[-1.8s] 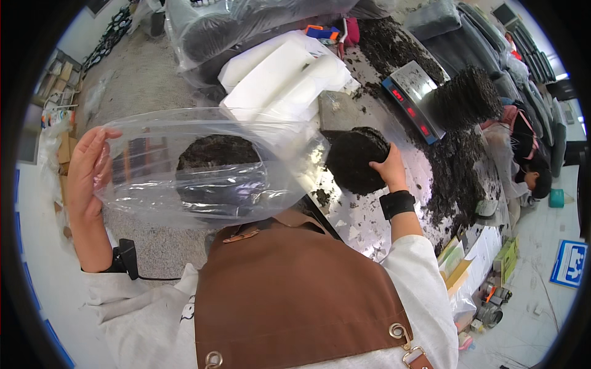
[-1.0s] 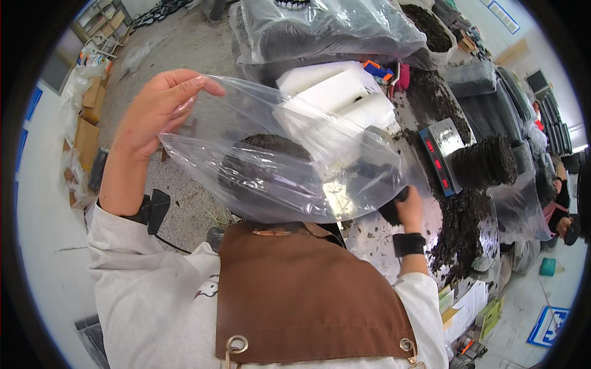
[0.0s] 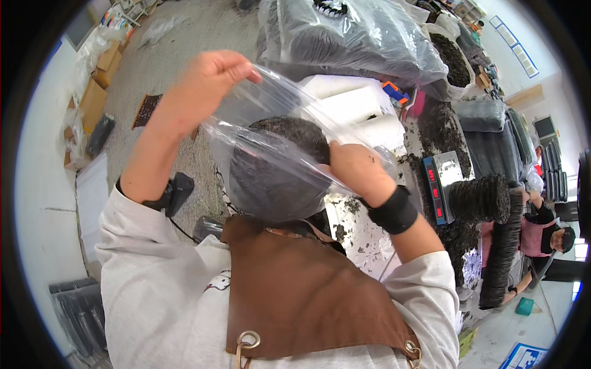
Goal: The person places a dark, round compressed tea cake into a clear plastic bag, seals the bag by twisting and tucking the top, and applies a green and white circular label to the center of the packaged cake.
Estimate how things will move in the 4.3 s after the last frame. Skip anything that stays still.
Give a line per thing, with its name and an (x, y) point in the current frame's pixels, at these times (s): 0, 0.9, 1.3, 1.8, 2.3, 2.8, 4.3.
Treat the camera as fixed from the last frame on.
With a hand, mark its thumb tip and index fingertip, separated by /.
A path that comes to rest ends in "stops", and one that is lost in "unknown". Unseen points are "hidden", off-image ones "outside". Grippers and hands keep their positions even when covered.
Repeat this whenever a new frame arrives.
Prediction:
clear plastic bag: (286, 148) (276, 153) (381, 193) (464, 254) (377, 250) (367, 263) (470, 299)
dark round tea cake stack: (279, 166) (276, 173) (361, 200) (461, 257) (373, 249) (364, 261) (461, 307)
left hand: (252, 67)/(255, 78) (267, 120)/(272, 119) (334, 86)/(340, 107) (537, 202)/(526, 217) (352, 206)/(347, 207) (316, 225)/(313, 225) (490, 271)/(485, 277)
right hand: (319, 170)/(342, 160) (341, 193)/(351, 179) (410, 230)/(440, 186) (519, 307)/(527, 286) (412, 293)/(407, 287) (415, 294)/(428, 288) (407, 314)/(410, 307)

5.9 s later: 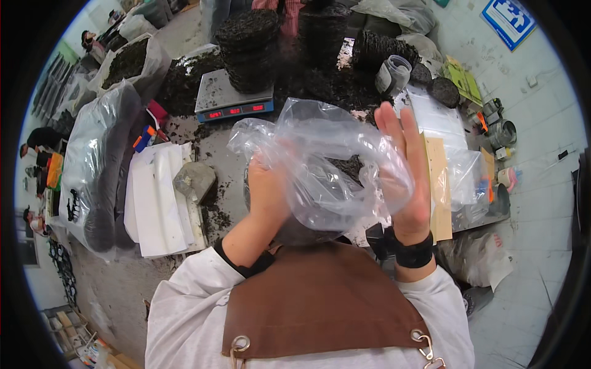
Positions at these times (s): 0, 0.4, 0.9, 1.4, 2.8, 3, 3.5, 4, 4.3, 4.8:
clear plastic bag: (319, 171) (319, 179) (322, 186) (315, 187) (323, 183) (318, 183) (322, 186) (311, 199) (310, 199) (312, 185)
left hand: (291, 166)/(292, 144) (293, 156)/(296, 137) (288, 147)/(302, 147) (292, 152)/(308, 167) (322, 163)/(315, 160) (324, 167)/(318, 155) (299, 146)/(311, 159) (337, 189)/(343, 187) (311, 142)/(324, 153) (328, 183)/(321, 170)
right hand: (410, 173)/(397, 106) (391, 147)/(382, 155) (337, 187)/(348, 137) (357, 145)/(340, 153) (337, 163)/(334, 153) (321, 171)/(321, 155) (346, 159)/(334, 155) (304, 175)/(313, 162) (322, 175)/(316, 166) (337, 177)/(332, 168)

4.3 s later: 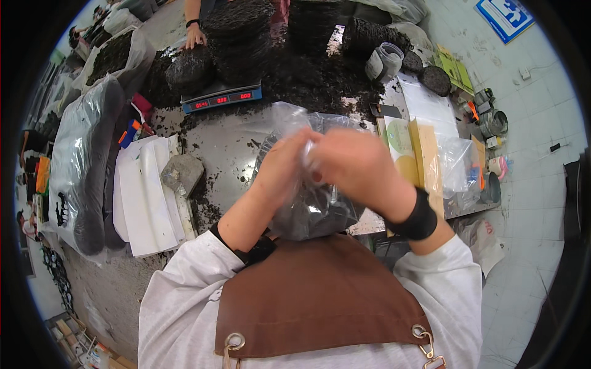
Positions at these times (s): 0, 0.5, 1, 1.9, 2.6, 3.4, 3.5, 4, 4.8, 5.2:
clear plastic bag: (309, 189) (309, 174) (310, 175) (306, 166) (314, 155) (318, 148) (319, 146) (333, 137) (322, 143) (317, 141)
dark round tea cake stack: (309, 189) (307, 176) (308, 177) (305, 168) (310, 152) (315, 148) (316, 147) (330, 136) (319, 143) (318, 142)
pale green round label: (399, 134) (399, 134) (399, 134) (399, 134) (399, 134) (388, 146) (388, 146) (387, 146) (388, 145) (392, 143)
left hand: (309, 129)/(322, 141) (326, 173)/(319, 158) (316, 163)/(306, 162) (323, 224)/(311, 220) (298, 164)/(303, 142) (309, 157)/(302, 141) (312, 151)/(300, 149) (340, 135)/(300, 126) (297, 126)/(294, 121) (300, 147)/(304, 133)
right hand: (322, 164)/(315, 155) (335, 166)/(330, 157) (329, 160)/(318, 118) (326, 129)/(320, 126) (372, 168)/(367, 153) (408, 144)/(407, 148) (408, 144)/(407, 147) (405, 145)/(406, 147) (406, 143)/(407, 146) (407, 143)/(409, 142)

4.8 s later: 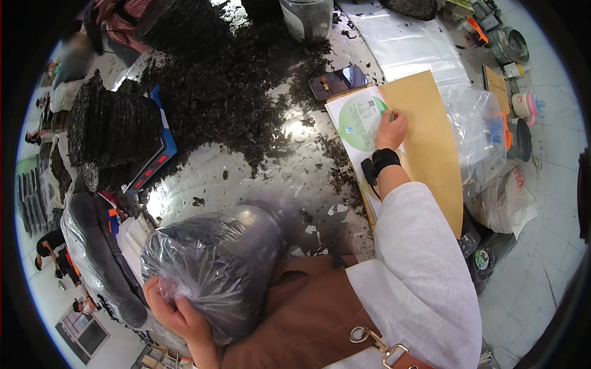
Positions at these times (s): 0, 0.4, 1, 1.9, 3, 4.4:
clear plastic bag: (212, 268) (196, 292) (203, 299) (190, 310) (219, 268) (193, 321)
dark round tea cake stack: (208, 273) (197, 293) (202, 299) (190, 310) (222, 268) (196, 323)
pale green round label: (363, 123) (368, 118) (259, 272) (198, 306) (230, 229) hidden
left hand: (169, 294)/(166, 282) (185, 308)/(180, 292) (198, 296)/(192, 290) (214, 325)/(200, 317) (208, 239)/(214, 228) (219, 340)/(197, 317)
right hand: (389, 112)/(392, 114) (390, 114)/(392, 110) (234, 308)/(211, 271) (194, 317)/(164, 281) (238, 274)/(211, 237) (95, 290)/(75, 246)

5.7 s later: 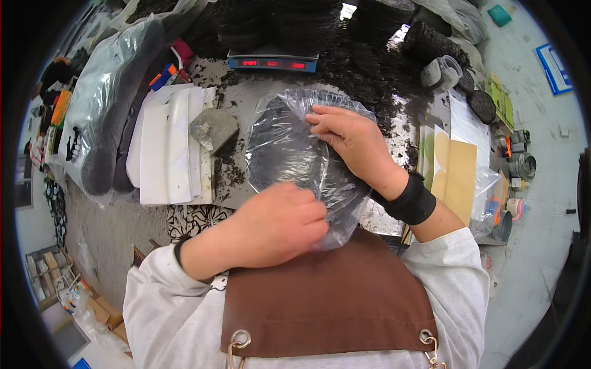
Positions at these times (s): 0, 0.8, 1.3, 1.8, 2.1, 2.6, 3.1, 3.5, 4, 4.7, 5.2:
clear plastic bag: (309, 166) (277, 145) (262, 138) (266, 143) (264, 143) (268, 145) (270, 141) (279, 141) hidden hidden hidden
dark round tea cake stack: (309, 166) (277, 145) (262, 138) (259, 147) (258, 147) (261, 148) (263, 145) (272, 145) hidden hidden hidden
white label backing sheets: (171, 143) (171, 143) (171, 143) (164, 150) (174, 149) (175, 151) (164, 153) stops
left hand: (316, 241)/(316, 230) (282, 163)/(272, 165) (238, 128)/(237, 117) (153, 165)/(132, 162) (202, 173)/(183, 166) (177, 171)/(176, 172) (158, 170)/(155, 174) (182, 147)/(179, 148) stops
right hand: (322, 135)/(318, 128) (290, 132)/(285, 128) (299, 147)/(282, 116) (291, 134)/(297, 109) (290, 130)/(298, 105) (301, 132)/(305, 107) (300, 130)/(305, 105) (311, 130)/(322, 106) unknown

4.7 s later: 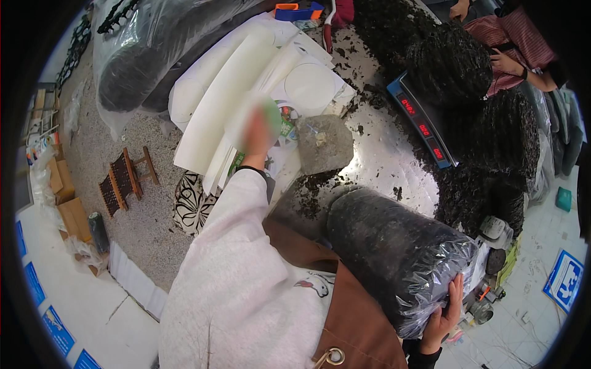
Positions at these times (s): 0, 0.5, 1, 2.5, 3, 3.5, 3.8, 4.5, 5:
clear plastic bag: hidden hidden (403, 254) hidden (404, 251) (405, 251) (406, 250) (406, 262) (381, 325)
dark round tea cake stack: hidden hidden (394, 247) hidden (395, 244) (396, 244) (397, 243) (399, 255) (380, 326)
green and white round picture label: (279, 123) (278, 123) (277, 123) (277, 119) (279, 118) (280, 118) (274, 118) (271, 106) (422, 300)
white label backing sheets: (233, 100) (233, 99) (232, 97) (235, 94) (234, 92) (235, 95) (237, 92) (248, 74) (433, 319)
left hand: (269, 112)/(265, 112) (263, 111)/(258, 113) (261, 112)/(258, 113) (261, 114)/(258, 114) (261, 111)/(258, 110) (268, 112)/(263, 114) (253, 104)/(249, 106) (258, 97)/(253, 95) (465, 305)/(465, 298)

